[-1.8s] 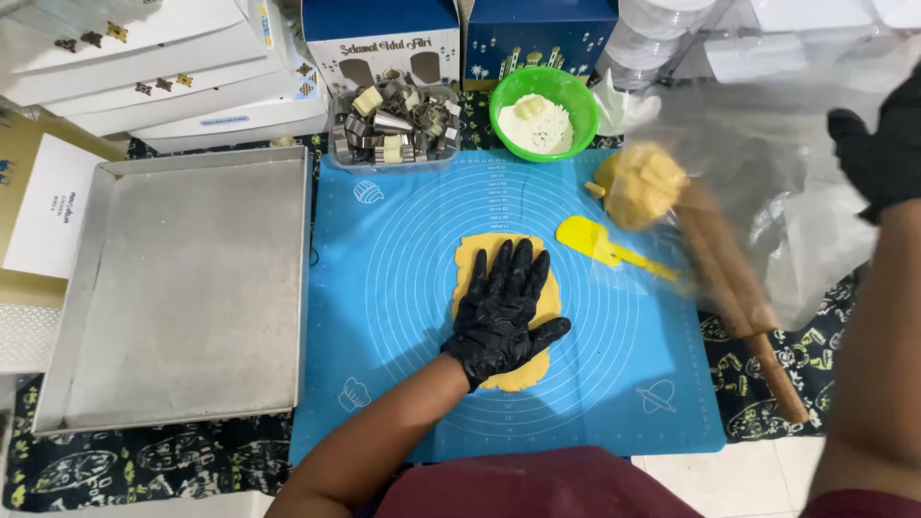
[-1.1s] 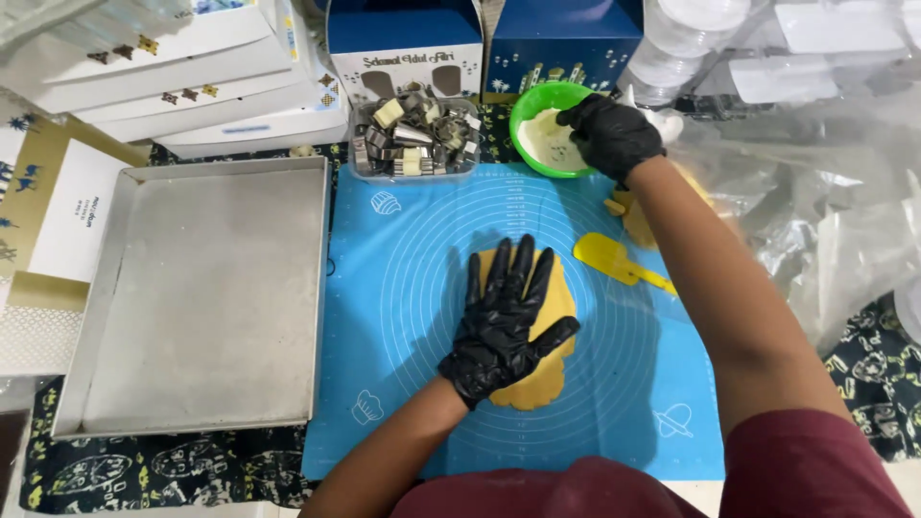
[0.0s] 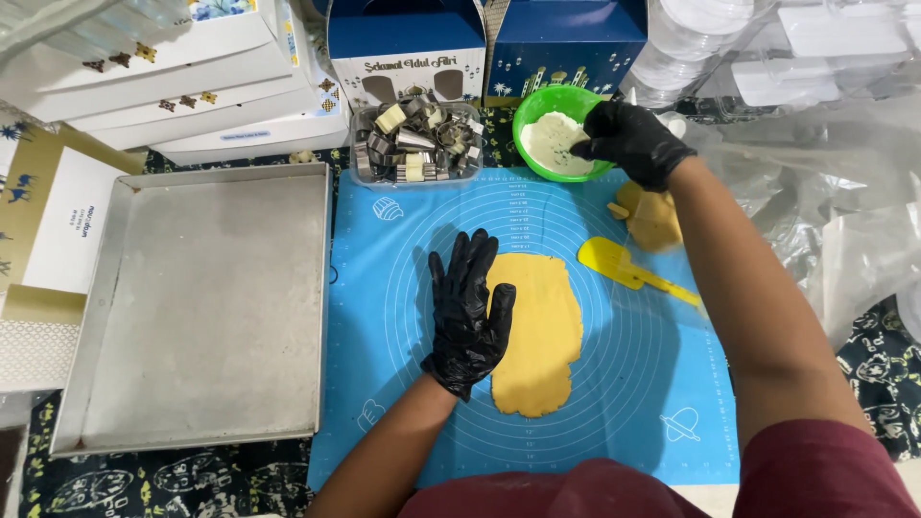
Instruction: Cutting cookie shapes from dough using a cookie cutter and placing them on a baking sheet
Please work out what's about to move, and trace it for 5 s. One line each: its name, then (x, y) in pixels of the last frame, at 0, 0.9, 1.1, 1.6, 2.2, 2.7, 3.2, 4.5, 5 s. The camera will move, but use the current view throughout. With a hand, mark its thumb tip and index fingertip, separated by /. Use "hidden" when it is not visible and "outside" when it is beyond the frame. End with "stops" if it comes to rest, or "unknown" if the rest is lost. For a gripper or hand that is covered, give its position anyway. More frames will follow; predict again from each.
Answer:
cream star-shaped cookie cutter: (578, 138) (534, 263) (522, 286) (499, 273) stops
left hand: (511, 286)/(497, 241) (475, 269)/(468, 241) (454, 260)/(452, 243) (472, 266)/(471, 244) (496, 298)/(470, 227) (484, 274)/(464, 223) (469, 269)/(462, 228) (483, 271)/(489, 253) (495, 277)/(490, 245)
right hand: (572, 153)/(582, 128) (514, 278)/(519, 231) (503, 290)/(514, 262) (486, 278)/(508, 255) (521, 279)/(525, 237) (498, 296)/(500, 250) (512, 285)/(515, 230) (500, 286)/(505, 252) (502, 280)/(518, 228)

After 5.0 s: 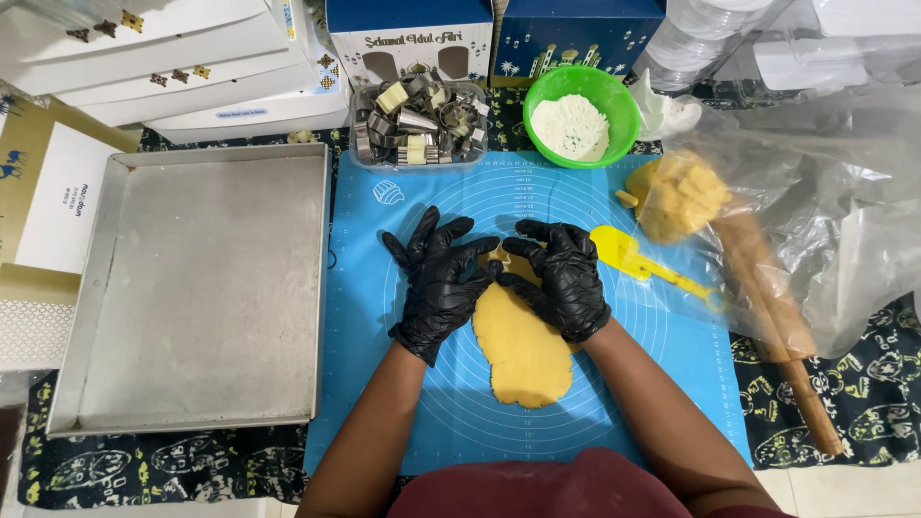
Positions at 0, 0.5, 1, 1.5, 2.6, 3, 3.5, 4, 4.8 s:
cream star-shaped cookie cutter: (501, 260) (499, 260) (499, 259) (498, 257) (498, 254) (498, 258) (497, 260) (495, 252) (572, 211)
left hand: (497, 266)/(492, 233) (505, 266)/(497, 230) (497, 265)/(493, 235) (502, 269)/(496, 236) (499, 262)/(492, 230) (474, 247)/(473, 216) (463, 240)/(461, 215) (464, 243)/(464, 213) (473, 250)/(475, 217)
right hand: (504, 269)/(522, 216) (506, 278)/(507, 241) (496, 281)/(515, 229) (492, 277)/(516, 222) (495, 256)/(515, 220) (502, 278)/(509, 230) (494, 280)/(496, 249) (491, 276)/(503, 241) (547, 227)/(569, 189)

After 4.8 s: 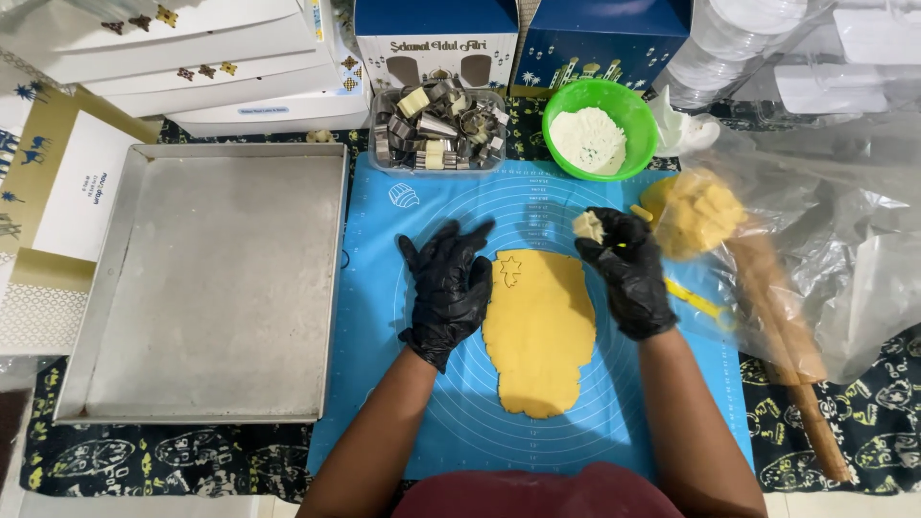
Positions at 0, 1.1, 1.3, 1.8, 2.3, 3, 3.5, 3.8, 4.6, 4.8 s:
cream star-shaped cookie cutter: (589, 227) (538, 271) (538, 272) (538, 275) (535, 274) (536, 276) (536, 275) (535, 276) (590, 254) (570, 274)
left hand: (488, 262)/(492, 229) (486, 269)/(474, 223) (483, 266)/(478, 230) (480, 251)/(447, 215) (481, 257)/(449, 216) (473, 264)/(445, 209) (476, 261)/(448, 210) (486, 271)/(464, 210) (499, 279)/(476, 210) (488, 273)/(463, 207)
right hand: (563, 242)/(587, 206) (528, 290)/(542, 241) (525, 302)/(552, 240) (537, 295)/(541, 241) (531, 297)/(536, 243) (531, 292)/(540, 244) (529, 292)/(535, 247) (528, 291)/(535, 246) (571, 269)/(597, 226) (559, 291)/(579, 243)

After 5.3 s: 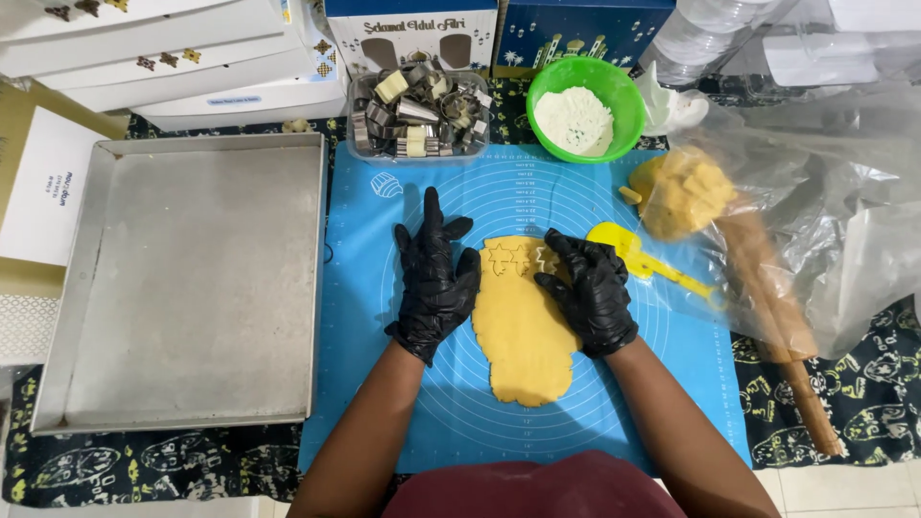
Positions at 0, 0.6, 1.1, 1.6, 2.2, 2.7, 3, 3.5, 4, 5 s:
cream star-shaped cookie cutter: (547, 260) (546, 260) (546, 259) (545, 258) (545, 259) (578, 240) (618, 229) (602, 249) (575, 284) (567, 277)
right hand: (540, 277)/(552, 229) (537, 275)/(548, 228) (537, 275)/(546, 227) (539, 274)/(548, 229) (539, 278)/(547, 231) (566, 256)/(592, 208) (608, 244)/(635, 200) (593, 261)/(610, 225) (567, 298)/(580, 264) (558, 288)/(578, 253)

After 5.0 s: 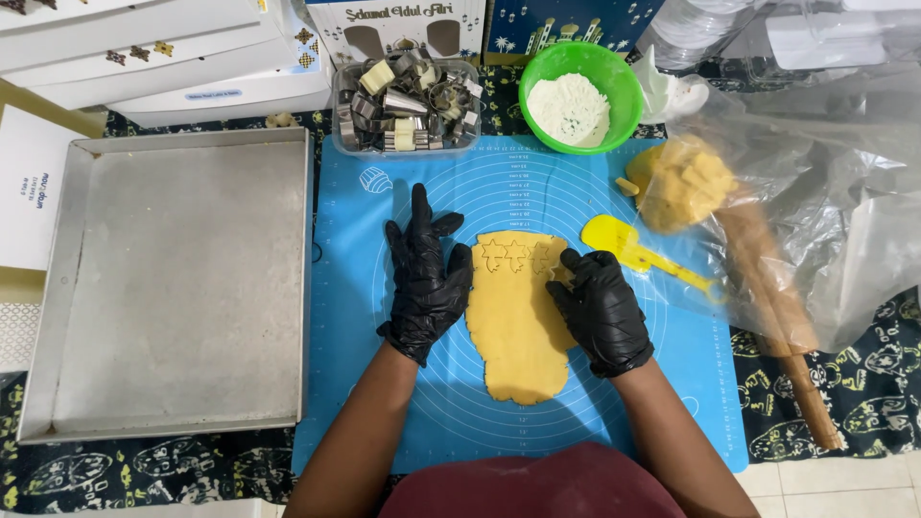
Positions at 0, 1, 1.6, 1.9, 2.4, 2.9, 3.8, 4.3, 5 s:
cream star-shaped cookie cutter: (563, 273) (561, 275) (563, 273) (592, 262) (620, 251) (555, 288) (536, 283) stops
left hand: (464, 255)/(419, 191) (464, 251)/(420, 193) (461, 253)/(415, 194) (460, 254)/(416, 194) (462, 250)/(425, 194) (462, 251)/(418, 199) (463, 254)/(417, 193) (495, 267)/(470, 206) (465, 241)/(398, 194)
right hand: (553, 284)/(574, 248) (551, 288)/(567, 255) (549, 284)/(569, 252) (578, 272)/(601, 238) (619, 253)/(623, 230) (547, 301)/(563, 263) (528, 299)/(540, 258) (568, 332)/(580, 255) (510, 343)/(521, 275)

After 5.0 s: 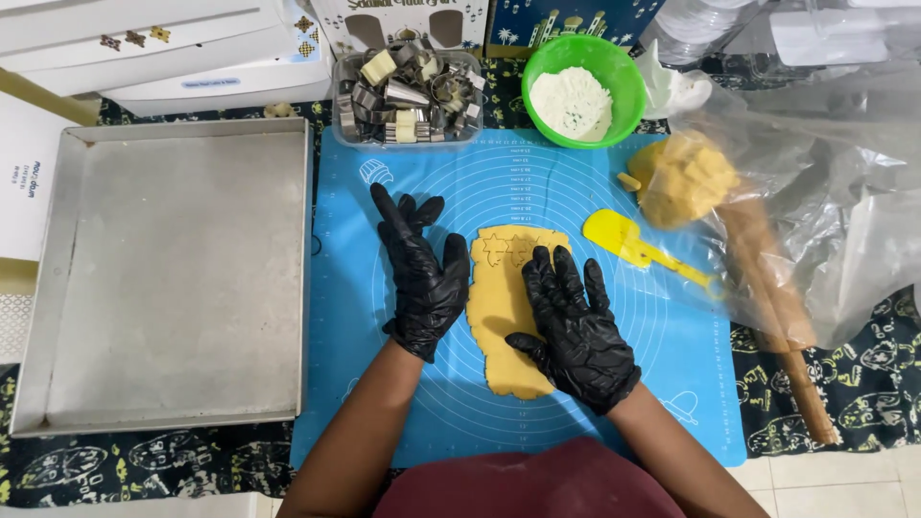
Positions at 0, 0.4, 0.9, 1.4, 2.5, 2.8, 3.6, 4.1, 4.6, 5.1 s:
cream star-shaped cookie cutter: (534, 279) (534, 279) (534, 279) (534, 279) (536, 278) (551, 266) (634, 224) (609, 232) (590, 224) (566, 250)
right hand: (512, 337)/(524, 269) (506, 350)/(522, 270) (503, 350)/(519, 269) (541, 311)/(542, 247) (530, 305)/(532, 243) (536, 294)/(545, 226) (621, 244)/(658, 193) (593, 257)/(630, 199) (583, 241)/(596, 181) (558, 270)/(576, 213)

